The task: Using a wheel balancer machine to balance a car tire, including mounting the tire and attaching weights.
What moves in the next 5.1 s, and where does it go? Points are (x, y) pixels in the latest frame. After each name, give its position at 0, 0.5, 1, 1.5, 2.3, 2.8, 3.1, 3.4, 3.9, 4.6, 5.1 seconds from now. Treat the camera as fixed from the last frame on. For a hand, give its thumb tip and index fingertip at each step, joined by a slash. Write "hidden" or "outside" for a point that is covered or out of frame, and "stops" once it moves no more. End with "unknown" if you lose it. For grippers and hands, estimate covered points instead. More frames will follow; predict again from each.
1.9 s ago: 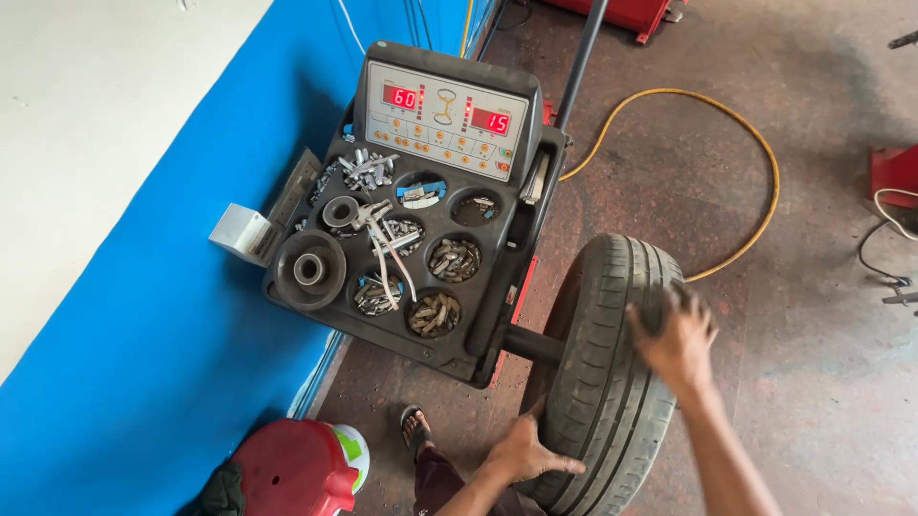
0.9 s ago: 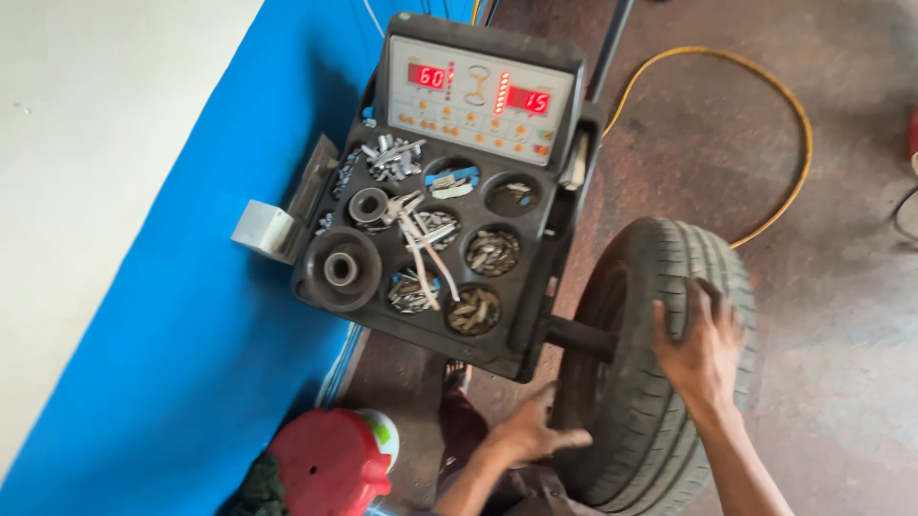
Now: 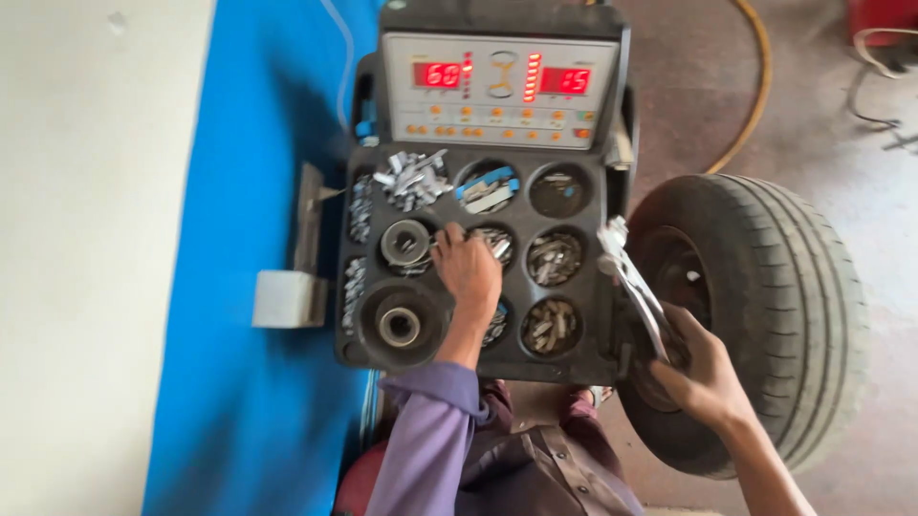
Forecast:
silver wheel-weight hammer pliers: (634, 284) (609, 341) (603, 306) (593, 310) (583, 310) (595, 314) (608, 332) (713, 362) (830, 420) (756, 364) (736, 352)
small silver clip-on wheel weight: hidden hidden (555, 282) (591, 315) (584, 319) (598, 327) (615, 340) (669, 358) (820, 334) (717, 312) (713, 315)
left hand: (489, 242)/(484, 238) (500, 241)/(490, 241) (544, 285)/(549, 272) (586, 315)/(589, 308) (583, 321)/(590, 319) (597, 331)/(600, 325) (614, 340)/(614, 338) (665, 350)/(665, 342) (821, 327)/(815, 323) (726, 307)/(716, 305) (724, 308)/(715, 305)
right hand: (651, 367)/(653, 307) (625, 410)/(637, 357) (602, 358)/(585, 355) (593, 363)/(584, 332) (581, 361)/(578, 337) (572, 372)/(577, 358) (599, 380)/(587, 382) (691, 411)/(672, 403) (823, 454)/(827, 438) (785, 400)/(784, 380) (789, 375)/(759, 351)

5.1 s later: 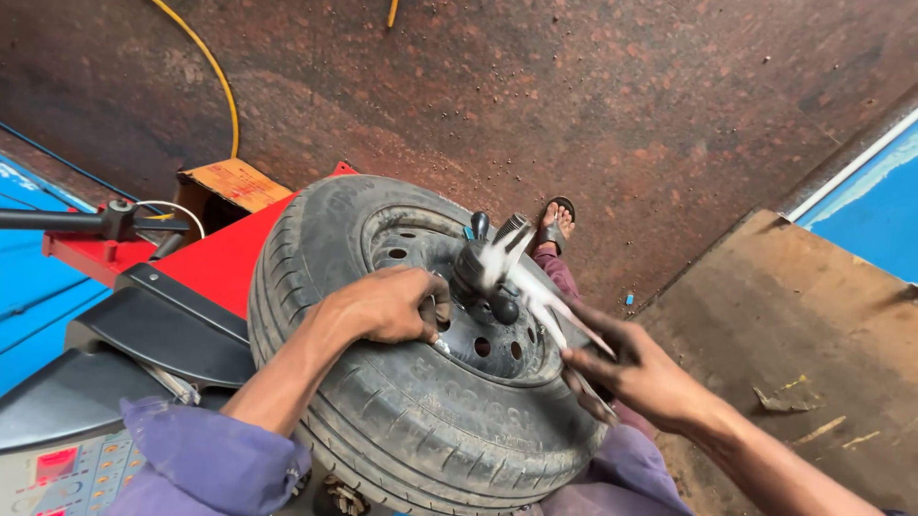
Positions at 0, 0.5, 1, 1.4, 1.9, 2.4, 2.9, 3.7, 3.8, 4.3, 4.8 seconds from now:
car wheel with black tire: (427, 344) (427, 344) (427, 344) (427, 344) (427, 344) (427, 344) (427, 344) (426, 463) (427, 465) (399, 468) (394, 469)
silver wheel-weight hammer pliers: (542, 301) (501, 345) (540, 290) (504, 347) (523, 302) (540, 289) (564, 294) (571, 320) (599, 325) (426, 332) (252, 442)
small silver clip-on wheel weight: (440, 345) (441, 347) (441, 346) (435, 351) (432, 355) (425, 363) (440, 373) hidden hidden hidden hidden
left hand: (431, 342)/(438, 322) (430, 339)/(424, 307) (430, 338)/(428, 307) (426, 342)/(424, 307) (420, 346)/(418, 311) (419, 354)/(412, 321) (391, 334)/(381, 315) outside outside outside/(343, 489) outside/(401, 508)
right hand: (562, 358)/(548, 297) (562, 362)/(550, 306) (566, 348)/(569, 296) (549, 382)/(546, 330) (574, 346)/(581, 299) (563, 355)/(566, 310) (571, 384)/(588, 337) (579, 445)/(594, 361) (602, 451)/(636, 349) (489, 408)/(535, 378) (320, 482)/(316, 445)

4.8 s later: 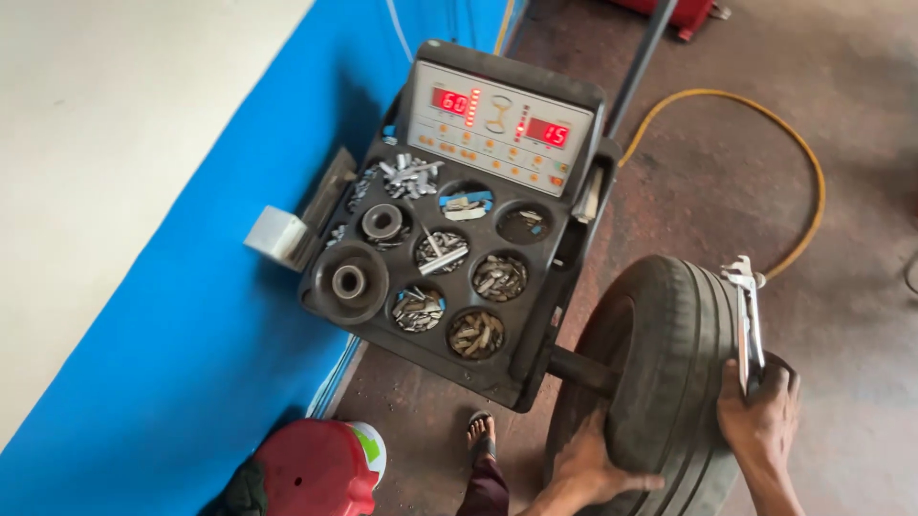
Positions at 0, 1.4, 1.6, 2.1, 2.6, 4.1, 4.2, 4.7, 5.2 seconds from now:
car wheel with black tire: (653, 394) (661, 385) (664, 387) (671, 370) (672, 366) (671, 353) (668, 355) (664, 352) (653, 354)
silver wheel-weight hammer pliers: (747, 322) (736, 282) (738, 287) (747, 279) (745, 272) (744, 270) (741, 270) (742, 267) (686, 245)
gray clip-on wheel weight: hidden hidden hidden (491, 381) (507, 352) (590, 354) (595, 350) (634, 337) (633, 333)
left hand: (658, 487)/(593, 406) (496, 355)/(483, 344) (496, 349)/(485, 341) (490, 386)/(484, 380) (508, 360)/(494, 347) (591, 354)/(595, 351) (596, 351)/(597, 347) (634, 342)/(631, 341) (632, 340)/(632, 338)
right hand: (731, 365)/(761, 359) (738, 334)/(759, 330) (736, 332)/(756, 329) (746, 328)/(761, 327) (747, 322)/(761, 324) (740, 315)/(758, 314) (737, 313)/(758, 311) (735, 311)/(751, 308) (702, 279)/(710, 290)

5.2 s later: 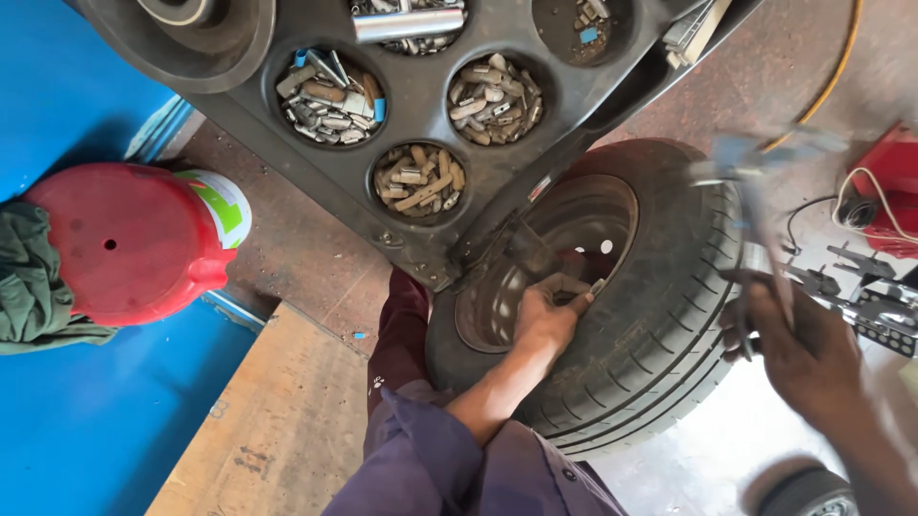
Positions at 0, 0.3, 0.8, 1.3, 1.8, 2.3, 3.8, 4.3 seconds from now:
silver wheel-weight hammer pliers: (760, 229) (616, 221) (589, 227) (584, 224) (586, 226) (585, 223) (596, 214) (564, 158)
gray clip-on wheel weight: (595, 288) (595, 288) (590, 284) (588, 285) (582, 289) (580, 295) stops
left hand: (590, 296)/(589, 291) (589, 296)/(587, 292) (583, 295)/(580, 291) (579, 296)/(578, 292) (572, 296)/(571, 292) (567, 303)/(569, 298) stops
right hand: (748, 291)/(732, 298) (689, 272)/(667, 226) (657, 282)/(623, 227) (660, 268)/(630, 222) (659, 271)/(633, 221) (654, 275)/(627, 228) (675, 238)/(639, 210) (654, 238)/(612, 173)

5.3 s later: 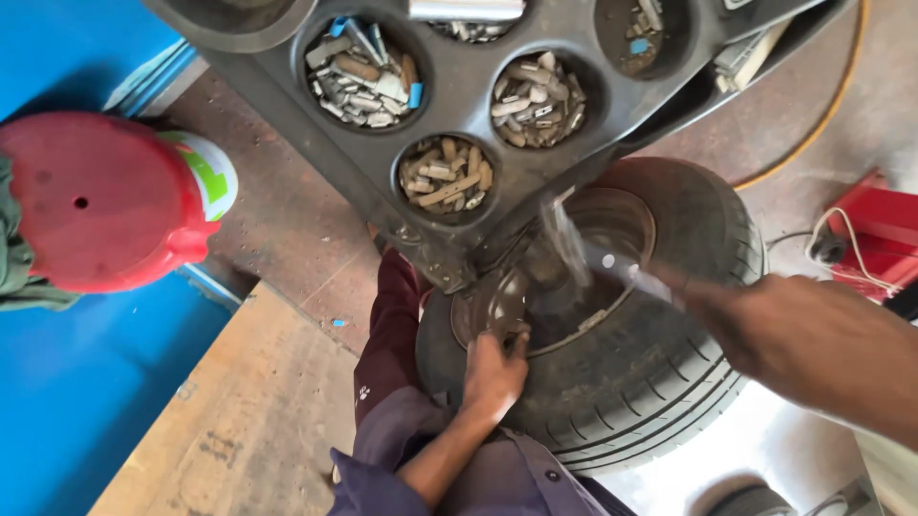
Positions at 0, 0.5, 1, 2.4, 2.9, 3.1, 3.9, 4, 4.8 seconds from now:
silver wheel-weight hammer pliers: (624, 268) (614, 317) (681, 239) (698, 212) (678, 158) (673, 259) (582, 140) (574, 90) hidden
left hand: (526, 333)/(520, 325) (484, 301)/(485, 288) (458, 219)/(462, 188) (624, 291)/(617, 282) (625, 297)/(619, 290) (617, 301)/(611, 296) (607, 192)/(564, 151) (579, 149)/(544, 91) unknown
right hand: (712, 329)/(664, 256) (708, 363)/(658, 311) (734, 309)/(728, 254) (771, 268)/(759, 215) (775, 230)/(736, 173) (766, 293)/(717, 257) (625, 356)/(694, 284) (643, 367)/(718, 303) unknown

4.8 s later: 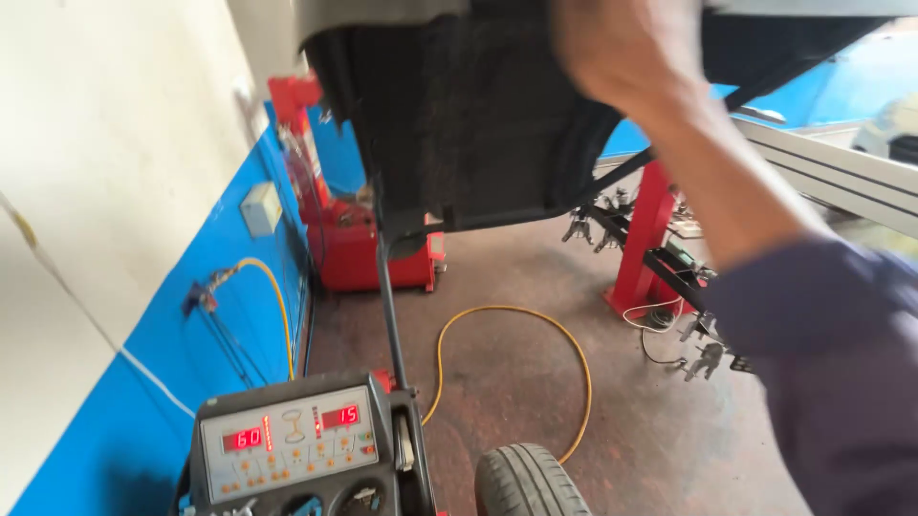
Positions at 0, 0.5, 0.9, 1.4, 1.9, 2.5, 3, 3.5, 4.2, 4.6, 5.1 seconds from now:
dark gray wheel guard hood: hidden (719, 167) (675, 411) outside outside outside stops

